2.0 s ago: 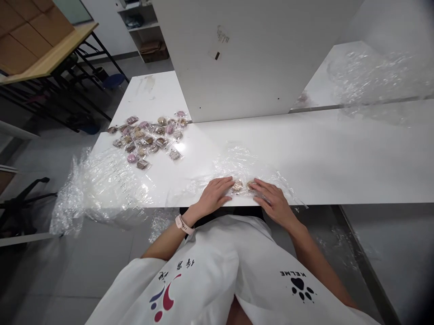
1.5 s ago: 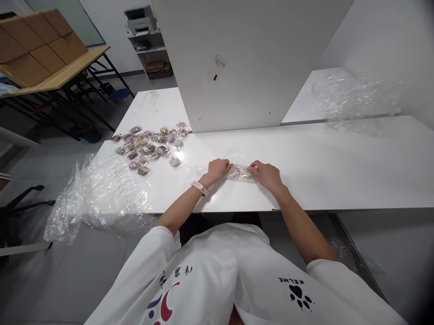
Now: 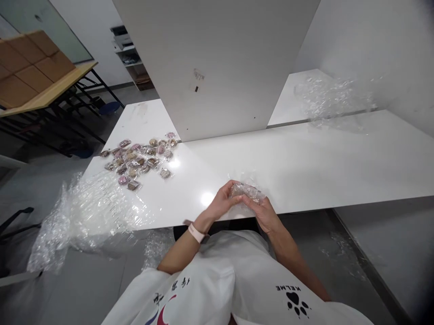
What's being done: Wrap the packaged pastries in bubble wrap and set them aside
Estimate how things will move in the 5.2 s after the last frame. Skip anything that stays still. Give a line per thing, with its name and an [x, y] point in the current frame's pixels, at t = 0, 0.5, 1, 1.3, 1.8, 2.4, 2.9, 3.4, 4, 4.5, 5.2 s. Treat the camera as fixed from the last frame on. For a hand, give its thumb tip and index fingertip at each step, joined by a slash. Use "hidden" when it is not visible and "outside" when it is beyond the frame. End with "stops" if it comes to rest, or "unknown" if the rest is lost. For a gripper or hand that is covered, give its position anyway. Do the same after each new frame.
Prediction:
bubble wrap bundle of pastries: [247, 190] [298, 114] [278, 120] stops
bubble wrap sheet: hidden hidden hidden hidden [241, 192] [229, 183] [228, 176] [228, 176] [234, 181] stops
pale packaged pastry: [165, 173] [165, 173] [165, 173] [165, 173] [165, 173] hidden hidden hidden [221, 193] stops
brown packaged pastry: hidden hidden hidden hidden hidden hidden hidden [164, 168] [231, 189] stops
left hand: [248, 196]/[247, 188] [201, 198]/[199, 190] [200, 198]/[199, 189] [201, 197]/[200, 190] [200, 194]/[198, 186] [176, 173]/[160, 160] [177, 176]/[168, 167] [169, 168]/[169, 164] [220, 211]/[217, 187] [191, 217]/[196, 216] [189, 214]/[191, 217]
right hand: [243, 196]/[238, 188] [304, 111]/[302, 111] [313, 116]/[318, 121] [329, 138]/[326, 136] [195, 240]/[194, 235] [232, 178]/[228, 169] [231, 173]/[227, 165] [230, 173]/[226, 165] [244, 177]/[239, 166] [264, 202]/[259, 203] [262, 200]/[266, 185]

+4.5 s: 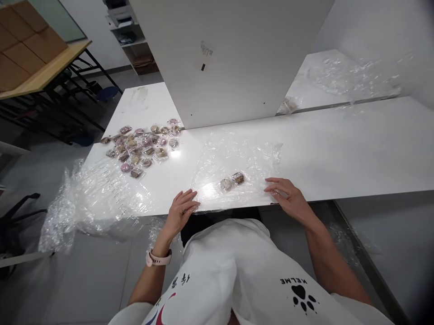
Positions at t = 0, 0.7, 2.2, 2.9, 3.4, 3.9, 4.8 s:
bubble wrap sheet: [236, 172] [237, 170] [232, 169] [228, 166] [228, 169] [225, 165] [228, 161]
pale packaged pastry: [227, 184] [227, 184] [227, 184] [213, 176] [220, 190] [220, 190] [219, 172]
brown packaged pastry: [239, 178] [239, 178] [239, 178] [235, 170] [242, 181] [242, 181] [239, 168]
left hand: [196, 205]/[201, 204] [194, 202]/[196, 204] [193, 144]/[195, 140] [217, 180]/[220, 172] [210, 217]/[212, 199] [192, 181]/[191, 186] [217, 167]/[217, 170]
right hand: [271, 191]/[266, 192] [269, 189]/[274, 174] [245, 129]/[244, 128] [232, 176]/[229, 168] [255, 210]/[249, 194] [261, 175]/[260, 177] [240, 168]/[238, 161]

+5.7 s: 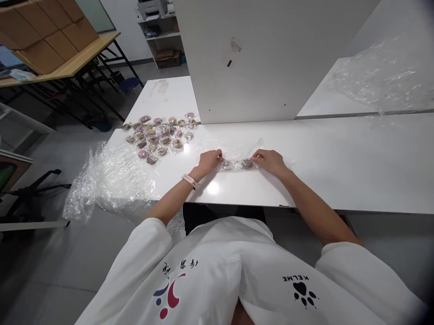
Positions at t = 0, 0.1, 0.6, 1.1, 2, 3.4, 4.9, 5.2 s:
bubble wrap sheet: [237, 159] [238, 160] [238, 161] [238, 161] [237, 157] [361, 108] [306, 117] [306, 117]
bubble wrap sheet: hidden hidden hidden hidden hidden hidden [284, 147] [295, 146]
left hand: [221, 158]/[222, 159] [220, 161]/[222, 159] [224, 168]/[232, 162] [208, 163]/[203, 170] [226, 172]/[236, 165] [215, 187]/[213, 175] [240, 168]/[236, 146] [259, 160]/[265, 151]
right hand: [253, 158]/[254, 160] [257, 157]/[256, 156] [251, 167]/[245, 162] [270, 165]/[274, 170] [238, 170]/[231, 163] [352, 114]/[354, 111] [224, 224]/[210, 213] [359, 158]/[351, 159]

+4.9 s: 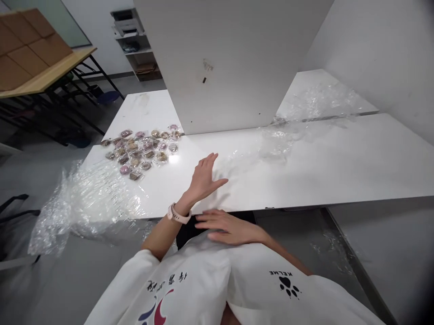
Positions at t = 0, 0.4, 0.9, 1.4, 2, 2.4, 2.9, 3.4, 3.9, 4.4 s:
bubble wrap sheet: [261, 153] [272, 151] [237, 180] [236, 180] [224, 176] [219, 175] [225, 173] stops
golden packaged pastry: hidden hidden hidden hidden [161, 159] [178, 160] [206, 163] [233, 188] [243, 189] [243, 188]
left hand: [224, 177]/[218, 155] [242, 166]/[246, 157] [195, 190]/[200, 197] [171, 186]/[179, 185] [183, 153]/[184, 152] [167, 163]/[167, 153] [200, 166]/[209, 161] [225, 193]/[229, 177] [223, 191]/[226, 185] [204, 214]/[207, 210]
right hand: [212, 236]/[197, 226] [323, 158]/[318, 159] [266, 157]/[269, 150] unknown

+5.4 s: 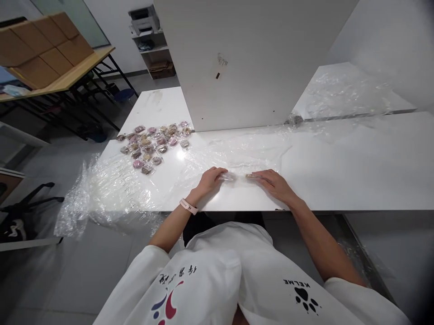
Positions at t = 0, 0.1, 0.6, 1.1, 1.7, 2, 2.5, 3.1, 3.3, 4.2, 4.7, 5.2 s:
bubble wrap sheet: [241, 161] [240, 165] [242, 169] [242, 168] [241, 167] [243, 170] [257, 169] [246, 171] [237, 171] [234, 163] hidden hidden
left hand: [219, 176]/[227, 172] [221, 177]/[224, 176] [224, 189]/[228, 180] [223, 171]/[228, 166] [223, 162]/[224, 157] [222, 181]/[221, 182] [246, 177]/[249, 168] [244, 181]/[246, 170] [233, 183]/[239, 179] [231, 158]/[228, 156] [215, 187]/[213, 177] [214, 188]/[213, 176]
right hand: [258, 178]/[252, 176] [257, 180]/[254, 182] [259, 191]/[254, 183] [256, 173]/[256, 168] [254, 163]/[253, 166] [242, 179]/[237, 172] [245, 181]/[240, 177] [249, 173]/[244, 166] [241, 182]/[233, 174] [239, 167]/[236, 159] unknown

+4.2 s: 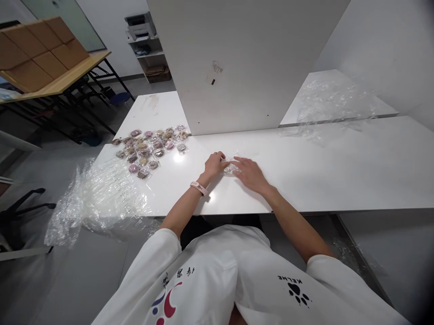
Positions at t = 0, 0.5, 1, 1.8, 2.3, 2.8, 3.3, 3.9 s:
bubble wrap sheet: [231, 166] hidden hidden [286, 124] stops
bubble wrap sheet: hidden hidden hidden [278, 169] [242, 174] [228, 167] [228, 169] [231, 170]
left hand: [228, 162]/[225, 159] [212, 191]/[210, 180] [212, 191]/[211, 180] [225, 183]/[226, 174] [204, 176]/[205, 175] [192, 144]/[185, 131] [189, 154]/[185, 151] [177, 149]/[179, 149]

